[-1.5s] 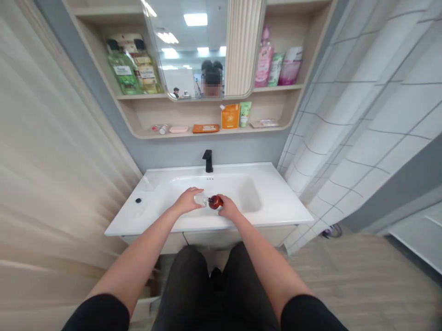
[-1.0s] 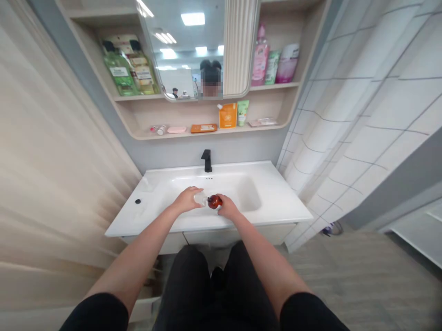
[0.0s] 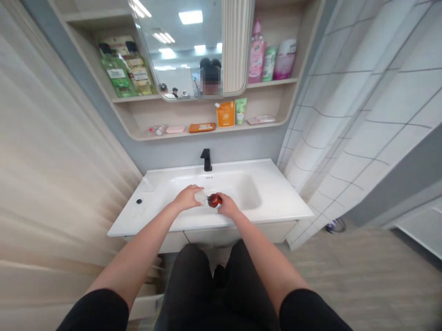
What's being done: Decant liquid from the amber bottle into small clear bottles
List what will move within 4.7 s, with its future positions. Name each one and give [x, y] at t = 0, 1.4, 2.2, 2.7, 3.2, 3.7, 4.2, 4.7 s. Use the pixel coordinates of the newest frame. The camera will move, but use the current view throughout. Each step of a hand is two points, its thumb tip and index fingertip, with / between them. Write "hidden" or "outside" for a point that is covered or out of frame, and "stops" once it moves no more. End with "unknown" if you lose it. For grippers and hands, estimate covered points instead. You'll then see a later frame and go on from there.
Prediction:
small clear bottle: [201, 197] [202, 197] [202, 197] [203, 196] [204, 194] [206, 192] [208, 191] [212, 189]
left hand: [202, 205]/[205, 190] [201, 204]/[206, 190] [202, 204]/[207, 190] [202, 203]/[207, 189] [202, 200]/[209, 188] [202, 196]/[211, 187] [203, 193]/[214, 187] [207, 190]/[218, 186]

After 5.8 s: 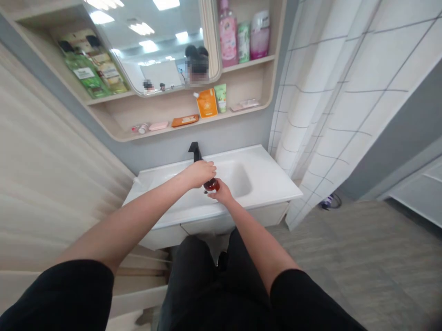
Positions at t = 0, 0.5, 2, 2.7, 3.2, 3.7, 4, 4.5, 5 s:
amber bottle with white label: [212, 186] [212, 186] [236, 183] [269, 173] stops
small clear bottle: hidden hidden [186, 191] [188, 192] [193, 194] [199, 194] [204, 190] [204, 193] [204, 194]
white pump top: [135, 214] [135, 214] [135, 214] [135, 214] [135, 214] [135, 214] [135, 214] [137, 211] [185, 189]
left hand: [205, 180]/[212, 180] [206, 180]/[212, 180] [192, 194]/[182, 190] [193, 196]/[185, 189] [195, 199]/[190, 188] [196, 200]/[193, 197] [157, 201]/[157, 201] [142, 211]/[138, 209] [187, 192]/[188, 187]
right hand: [208, 194]/[212, 181] [208, 194]/[212, 181] [229, 187]/[236, 177] [270, 173]/[280, 166] [199, 202]/[200, 186] [201, 202]/[202, 189] [205, 197]/[207, 186] [207, 200]/[205, 189] [206, 202]/[203, 190]

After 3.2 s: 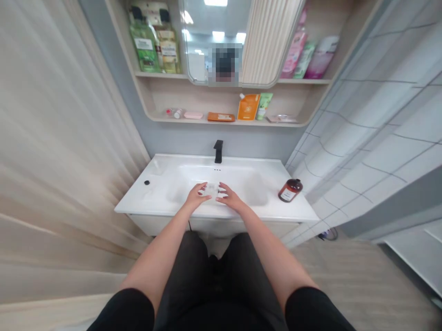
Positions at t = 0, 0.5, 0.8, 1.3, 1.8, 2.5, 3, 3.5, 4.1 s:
small clear bottle: [210, 191] [217, 193] [222, 189] [222, 193] [221, 194] stops
white pump top: [146, 196] [146, 196] [146, 196] [150, 193] [208, 184] [220, 189] [220, 191] [221, 187] [222, 192]
left hand: [211, 197]/[208, 184] [214, 198]/[210, 194] [175, 189]/[173, 189] [155, 194]/[151, 191] [210, 188]/[210, 183] [220, 191]/[220, 189] [219, 195]/[223, 189] [221, 191]/[222, 184] [220, 197]/[223, 189]

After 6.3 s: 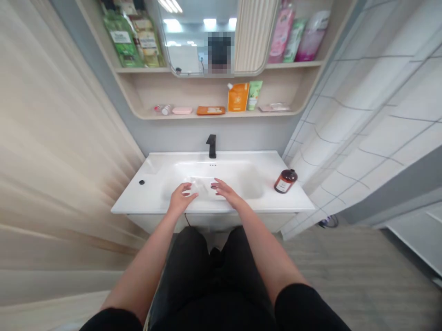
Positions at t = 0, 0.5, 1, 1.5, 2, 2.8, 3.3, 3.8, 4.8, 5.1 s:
amber bottle with white label: [285, 181] [285, 181] [285, 181] [285, 181] [285, 181] [281, 182] [228, 203] [221, 212] [216, 222] [211, 213]
small clear bottle: [194, 188] [133, 193] hidden hidden hidden [135, 196] stops
white pump top: [188, 187] [125, 192] hidden hidden hidden [123, 188] stops
small black bottle cap: [142, 182] [142, 182] [149, 178] [156, 175] [163, 171] [194, 193] [222, 190] [220, 201] [216, 210] [210, 206]
left hand: [195, 194]/[190, 187] [142, 196]/[130, 194] [143, 177]/[137, 174] [156, 176]/[150, 175] [175, 174]/[170, 174] [198, 194]/[196, 193] [221, 193]/[220, 188] [218, 201]/[221, 196] [217, 213]/[214, 197] [216, 221]/[216, 201]
right hand: [216, 191]/[213, 181] [215, 192]/[213, 187] [215, 192]/[213, 187] [216, 191]/[214, 187] [227, 190]/[227, 185] [273, 182]/[283, 181] [223, 212]/[228, 194] [214, 220]/[220, 201] [211, 237]/[214, 213] [207, 230]/[212, 210]

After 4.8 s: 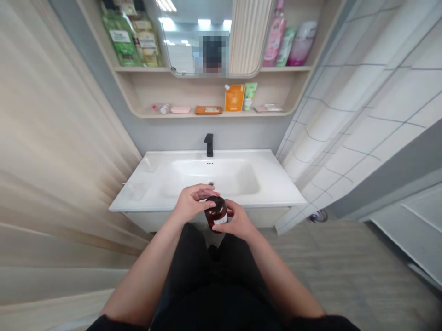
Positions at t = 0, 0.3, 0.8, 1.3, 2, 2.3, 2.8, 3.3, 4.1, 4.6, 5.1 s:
amber bottle with white label: [217, 213] [212, 205] [161, 173] [145, 174] stops
small clear bottle: [137, 191] [137, 191] hidden hidden [135, 189] [146, 196] [219, 198] [244, 187] [218, 190] stops
white pump top: [126, 184] [126, 184] hidden hidden [125, 186] [140, 194] [221, 192] [244, 181] [215, 186] stops
small black bottle cap: [217, 201] [210, 198] [154, 162] [139, 164] stops
left hand: [217, 204]/[214, 190] [216, 212]/[216, 194] [170, 175]/[159, 159] [152, 168]/[139, 163] [143, 193]/[124, 187] [156, 194]/[140, 191] [219, 208]/[217, 189] [206, 194]/[205, 189] [222, 195]/[216, 179] [217, 191]/[212, 176] [219, 193]/[213, 179]
right hand: [212, 227]/[214, 205] [207, 221]/[211, 204] [228, 190]/[228, 186] [236, 194]/[235, 190] [238, 193]/[237, 190] [239, 191]/[238, 188] [216, 205]/[220, 188] [243, 189]/[244, 183] [217, 199]/[215, 188] [218, 197]/[217, 186] [218, 196]/[218, 186]

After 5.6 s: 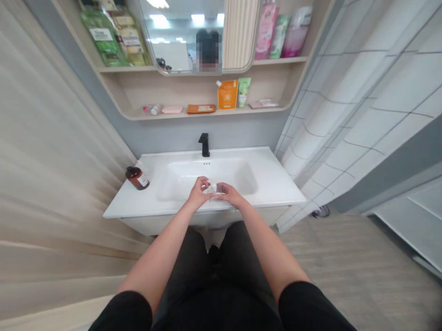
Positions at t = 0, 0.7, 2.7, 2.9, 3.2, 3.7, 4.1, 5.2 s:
amber bottle with white label: [137, 178] [137, 178] hidden [138, 179] [149, 177] [205, 192] [208, 192] [209, 192]
small clear bottle: [214, 191] [212, 195] [268, 180] stops
white pump top: [211, 187] [207, 181] hidden hidden hidden [132, 197] stops
small black bottle cap: [130, 170] [130, 170] hidden [130, 170] [146, 170] [204, 184] [207, 183] [207, 181]
left hand: [216, 195]/[210, 178] [210, 184]/[207, 177] unknown
right hand: [215, 198]/[214, 189] [214, 200]/[213, 189] [267, 175]/[284, 174] [269, 182]/[282, 176] [241, 193]/[239, 189] [201, 203]/[201, 189] [203, 201]/[204, 187] [205, 200]/[205, 186]

